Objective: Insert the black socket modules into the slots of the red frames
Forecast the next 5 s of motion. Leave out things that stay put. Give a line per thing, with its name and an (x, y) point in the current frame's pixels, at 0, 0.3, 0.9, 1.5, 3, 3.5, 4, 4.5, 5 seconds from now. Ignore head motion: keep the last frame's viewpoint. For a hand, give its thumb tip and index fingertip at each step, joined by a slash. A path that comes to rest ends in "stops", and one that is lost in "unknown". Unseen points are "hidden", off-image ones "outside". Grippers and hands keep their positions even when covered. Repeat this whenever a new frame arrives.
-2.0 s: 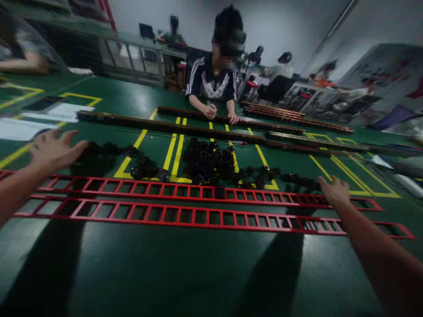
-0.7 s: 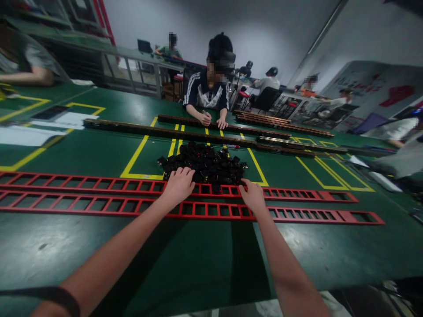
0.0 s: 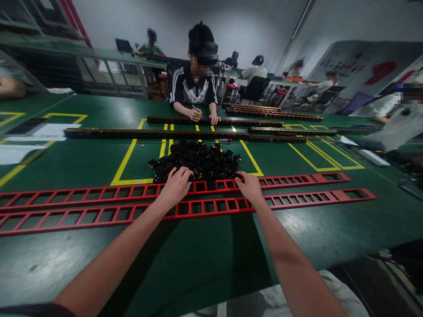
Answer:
black socket module: (194, 178) (194, 176) (201, 182) stops
left hand: (189, 182)/(195, 176) (189, 181)/(193, 171) (199, 186)/(204, 178) (199, 192)/(206, 182) (198, 190)/(206, 182) (198, 190)/(206, 182) (199, 190)/(206, 183) (200, 188)/(203, 180) (201, 188)/(203, 181)

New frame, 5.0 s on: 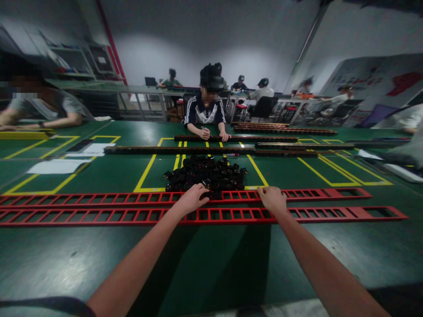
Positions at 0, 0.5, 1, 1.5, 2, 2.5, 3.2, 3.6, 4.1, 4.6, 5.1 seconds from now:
black socket module: hidden hidden hidden hidden hidden (190, 185) (190, 189) (195, 195) stops
left hand: (208, 198)/(210, 192) (209, 198)/(211, 191) (210, 198)/(212, 189) (210, 198)/(210, 192) (188, 189)/(188, 182) (192, 187)/(192, 180) (184, 193)/(194, 185) (190, 198)/(199, 193) (197, 199)/(201, 190) stops

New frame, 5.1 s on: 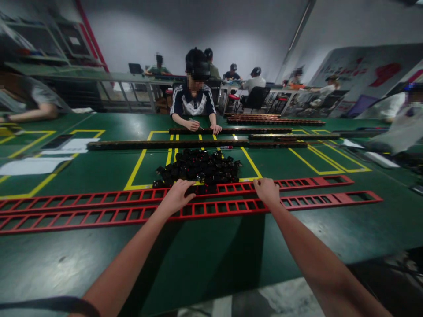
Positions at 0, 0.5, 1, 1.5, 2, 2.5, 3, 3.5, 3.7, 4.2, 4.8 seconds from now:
black socket module: hidden hidden hidden hidden hidden hidden hidden hidden (175, 182) (172, 178) (176, 192)
left hand: (193, 195)/(196, 184) (191, 193)/(196, 185) (186, 189)/(192, 187) (187, 191)/(193, 187) (191, 193)/(192, 188) (191, 193)/(192, 189) (191, 190)/(191, 185) (176, 187)/(184, 181) (174, 187)/(178, 178) (174, 178)/(175, 172) (181, 195)/(181, 182)

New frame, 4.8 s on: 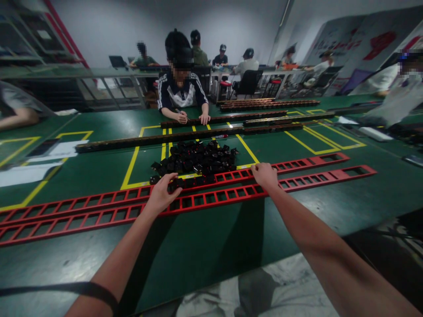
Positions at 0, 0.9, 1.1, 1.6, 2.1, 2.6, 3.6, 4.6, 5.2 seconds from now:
left hand: (180, 187)/(178, 175) (181, 188)/(185, 178) (181, 188)/(185, 178) (182, 188)/(185, 179) (181, 188)/(184, 180) (180, 186)/(183, 182) (180, 186)/(182, 179) (180, 187)/(182, 180) (171, 182)/(168, 179)

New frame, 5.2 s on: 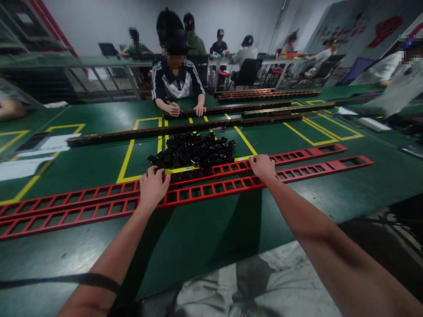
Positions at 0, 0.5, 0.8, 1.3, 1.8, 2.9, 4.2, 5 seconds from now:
black socket module: hidden (165, 174) (169, 175) (173, 177) (179, 184) (177, 189) (184, 189) (191, 192)
left hand: (169, 175)/(165, 171) (169, 177)/(168, 164) (173, 178)/(173, 165) (176, 180)/(176, 167) (183, 188)/(183, 176) (175, 192)/(179, 183) (188, 194)/(188, 182) (195, 197)/(197, 184)

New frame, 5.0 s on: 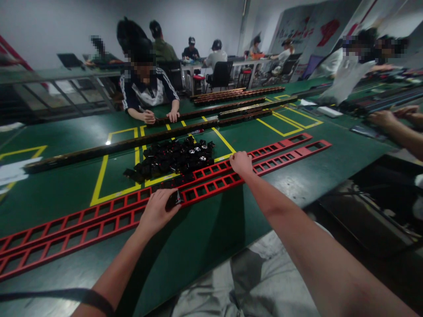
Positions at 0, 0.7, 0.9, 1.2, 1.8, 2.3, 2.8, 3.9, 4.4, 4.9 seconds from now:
black socket module: hidden hidden hidden hidden hidden hidden hidden (148, 191) (154, 202) (158, 199)
left hand: (178, 203)/(178, 191) (179, 203)/(180, 190) (177, 200)/(178, 191) (178, 200)/(179, 194) (182, 206)/(180, 193) (182, 204)/(178, 189) (182, 201)/(179, 189) (148, 198)/(150, 184) (160, 200)/(161, 191) (162, 202)/(164, 190)

